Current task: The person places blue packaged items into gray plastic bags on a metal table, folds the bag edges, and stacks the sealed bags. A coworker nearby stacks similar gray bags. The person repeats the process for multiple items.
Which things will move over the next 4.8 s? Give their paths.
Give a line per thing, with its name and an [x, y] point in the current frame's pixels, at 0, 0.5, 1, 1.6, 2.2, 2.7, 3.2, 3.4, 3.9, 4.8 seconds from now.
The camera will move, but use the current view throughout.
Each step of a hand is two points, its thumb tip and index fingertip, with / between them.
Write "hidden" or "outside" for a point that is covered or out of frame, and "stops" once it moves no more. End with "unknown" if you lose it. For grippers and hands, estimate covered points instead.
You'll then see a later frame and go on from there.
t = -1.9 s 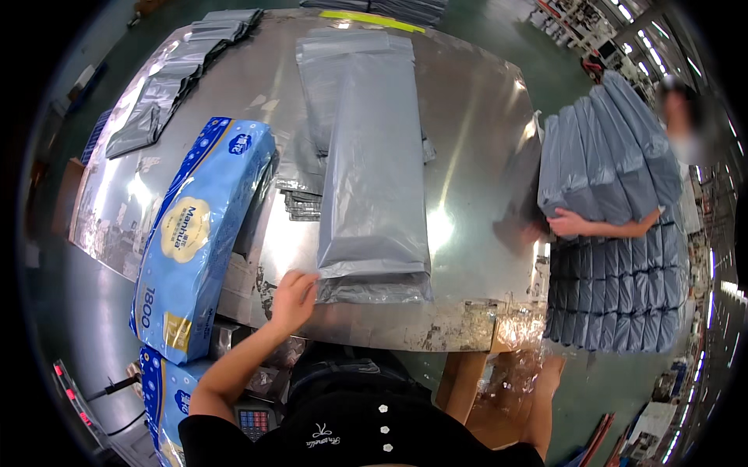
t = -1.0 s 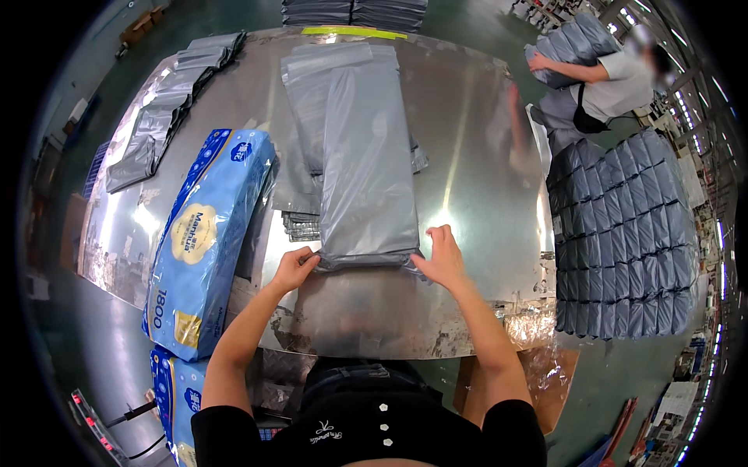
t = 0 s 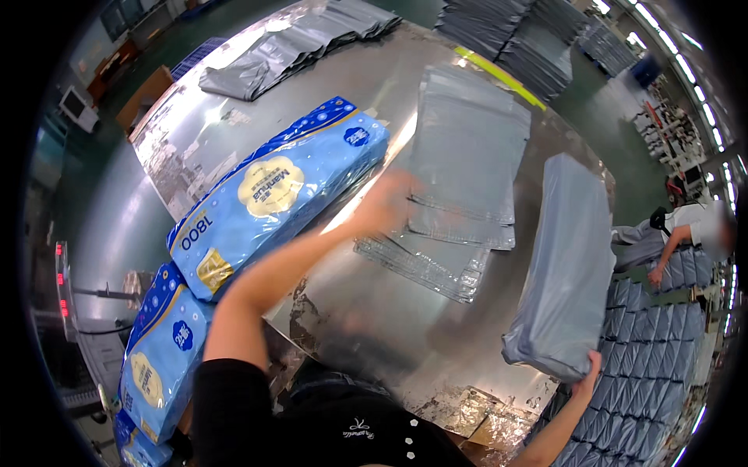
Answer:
gray plastic mailer bag: [567, 269] [565, 289] stops
blue tissue pack: [275, 193] [330, 223] [520, 312] [467, 300] [446, 261] [438, 263] hidden hidden hidden hidden
gray plastic mailer bag: [467, 152] [467, 152] [466, 148] [480, 139] [477, 136] [463, 135] [436, 268] [454, 264] stops
left hand: [415, 210]/[421, 188] [286, 222]/[274, 238] [443, 205]/[444, 197] [436, 175]/[433, 170] [431, 162]/[436, 158] [424, 177]/[424, 174] [340, 360]/[342, 359] [351, 333]/[347, 338] [347, 337]/[348, 341] [345, 335]/[351, 326]
right hand: [589, 353]/[580, 344] [349, 244]/[363, 230] [496, 391]/[542, 355] [509, 378]/[494, 348] [469, 296]/[474, 283] [493, 224]/[492, 223] [418, 397]/[417, 392] [446, 382]/[448, 384] [360, 338]/[362, 333] [544, 462]/[543, 459]

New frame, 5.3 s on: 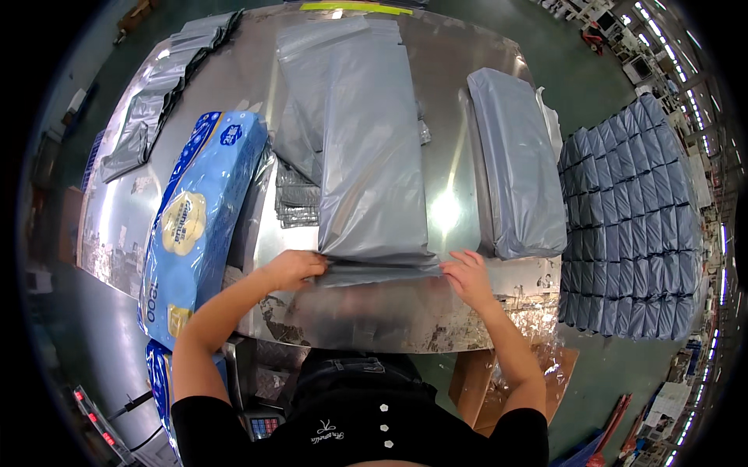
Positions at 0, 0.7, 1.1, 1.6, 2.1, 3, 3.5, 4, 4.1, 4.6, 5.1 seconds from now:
gray plastic mailer bag: [372, 163] [373, 161] [529, 153] stops
blue tissue pack: [196, 222] [196, 222] [196, 222] [196, 235] [229, 254] [469, 287] [432, 261] [387, 221] [387, 199] [350, 187] [380, 342]
gray plastic mailer bag: hidden hidden [341, 91] [341, 91] [341, 91] [346, 96] [343, 93] [331, 84] [333, 73] [335, 86] [367, 195]
blue tissue pack: [164, 391] [164, 391] [164, 391] [164, 391] [184, 418] [179, 171] stops
left hand: [308, 281]/[319, 273] [315, 221]/[329, 210] [512, 248]/[502, 216] [164, 238]/[154, 247] [162, 347]/[164, 361] [344, 177]/[345, 167] [328, 153]/[326, 145] [294, 129]/[291, 127] [300, 120]/[299, 116] [292, 120]/[289, 115] [308, 317]/[313, 310]
right hand: [451, 275]/[446, 269] [433, 213]/[423, 207] [611, 261]/[602, 248] [483, 168]/[477, 154] [256, 237]/[262, 203] [480, 340]/[515, 306] [507, 297]/[490, 277] [443, 220]/[422, 224] [437, 206]/[420, 207] [380, 116]/[380, 115] [422, 302]/[413, 296]

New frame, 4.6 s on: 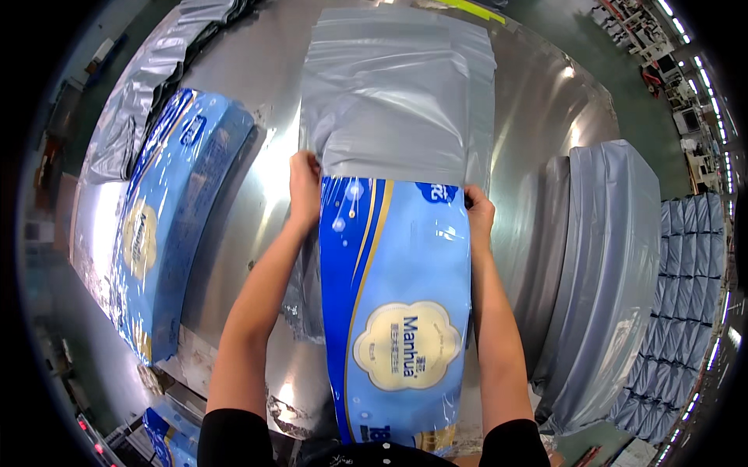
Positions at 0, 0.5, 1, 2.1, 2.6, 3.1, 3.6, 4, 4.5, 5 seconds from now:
blue tissue pack: [395, 315] [389, 440] hidden hidden hidden hidden hidden hidden hidden hidden
gray plastic mailer bag: [392, 111] [410, 294] [426, 274] [428, 298] [425, 280] [430, 269] [419, 231] [611, 312] [645, 295] [645, 295]
blue tissue pack: [172, 441] [172, 441] [172, 441] [172, 441] [172, 441] [172, 441] [172, 441] [172, 441] [172, 441] [229, 381]
left hand: [321, 172]/[318, 165] [318, 414]/[325, 407] [326, 394]/[328, 392] [371, 431]/[383, 426] [353, 417]/[366, 393] [317, 394]/[325, 394] [334, 341]/[343, 331] outside [397, 379]/[396, 359] [183, 380]/[187, 385]
right hand: [454, 195]/[454, 191] [442, 421]/[434, 410] [450, 424]/[457, 419] outside/[527, 462] [410, 423]/[412, 420] [463, 421]/[470, 419] [464, 350]/[458, 334] [609, 446]/[607, 436] [623, 449]/[631, 440] [256, 400]/[272, 350]

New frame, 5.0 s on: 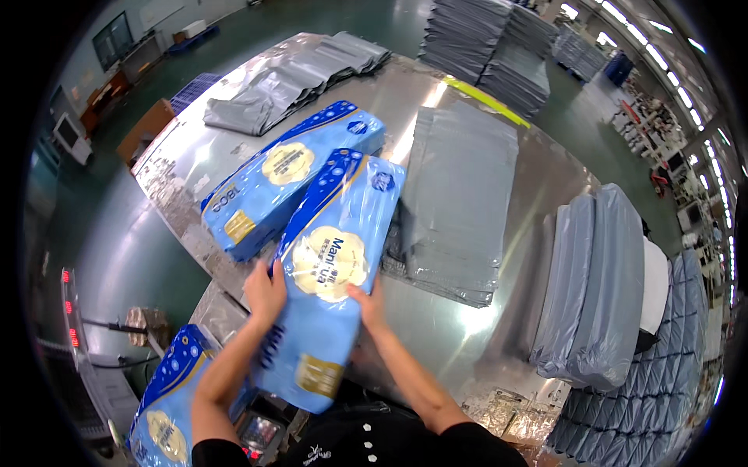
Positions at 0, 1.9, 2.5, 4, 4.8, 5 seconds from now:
blue tissue pack: [327, 274] [455, 276] hidden hidden hidden hidden
gray plastic mailer bag: [458, 193] [460, 211] [467, 260] [465, 253] [481, 232] [486, 231]
left hand: [284, 261]/[276, 272] [399, 258]/[401, 254] [378, 339]/[373, 347] [422, 332]/[436, 329] [403, 314]/[417, 296] [400, 302]/[405, 295]
right hand: [353, 285]/[375, 260] [490, 280]/[488, 276] [477, 378]/[482, 373] [462, 391]/[466, 388] [475, 332]/[496, 310] [478, 351]/[493, 342]

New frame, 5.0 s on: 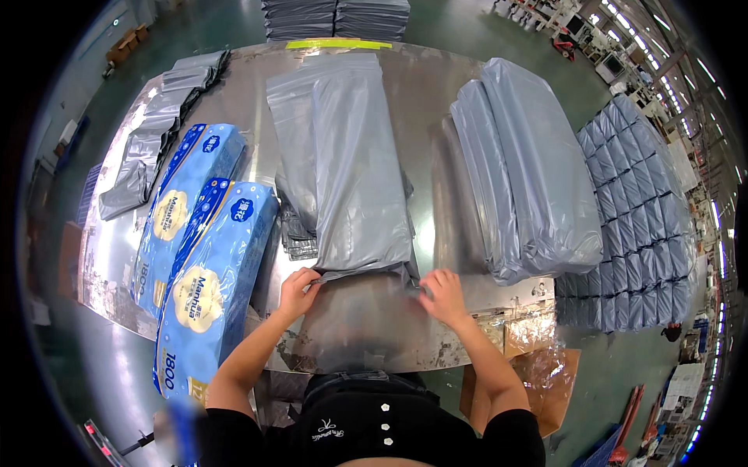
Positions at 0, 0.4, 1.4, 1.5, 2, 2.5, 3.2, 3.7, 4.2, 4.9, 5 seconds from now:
gray plastic mailer bag: [360, 173] [359, 165] [512, 166] [571, 167] [578, 166] [548, 117] [556, 113] stops
blue tissue pack: [210, 292] [210, 292] [210, 292] [210, 292] [210, 292] [211, 279] [393, 212] [474, 281] [385, 288] [361, 244] [364, 258]
gray plastic mailer bag: hidden hidden [338, 145] [338, 145] [338, 145] [338, 145] [338, 145] [331, 135] [324, 126] [333, 120] [330, 137]
left hand: [318, 283]/[318, 275] [309, 267]/[310, 266] [479, 288]/[461, 254] [549, 319]/[529, 282] [557, 215]/[532, 186] [178, 293]/[169, 296] [302, 249]/[300, 252] [345, 195]/[346, 182] [301, 178]/[298, 172] [301, 172]/[297, 171] [302, 209]/[302, 206]
right hand: [419, 291]/[428, 276] [417, 294]/[421, 284] [593, 263]/[579, 238] [631, 286]/[620, 253] [615, 263]/[610, 249] [538, 223]/[524, 216] [411, 258]/[435, 193] [514, 301]/[511, 273] [436, 266]/[417, 266] [382, 160]/[382, 158] [395, 196]/[393, 195]

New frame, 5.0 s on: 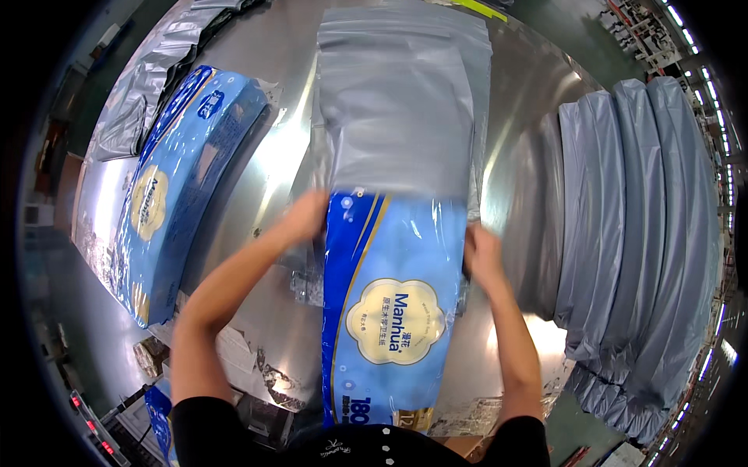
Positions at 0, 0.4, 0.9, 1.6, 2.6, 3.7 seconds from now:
gray plastic mailer bag: [400, 128] [405, 302] [409, 278] [428, 279] [424, 253] [660, 340]
left hand: [330, 221]/[331, 214] [322, 402]/[328, 390] [327, 375]/[322, 376] [308, 371]/[307, 361] [317, 356]/[327, 348] outside
right hand: [461, 250]/[459, 246] [418, 420]/[416, 414] [405, 388]/[407, 379] [508, 428]/[513, 422] [455, 385]/[455, 383] outside/[651, 434]

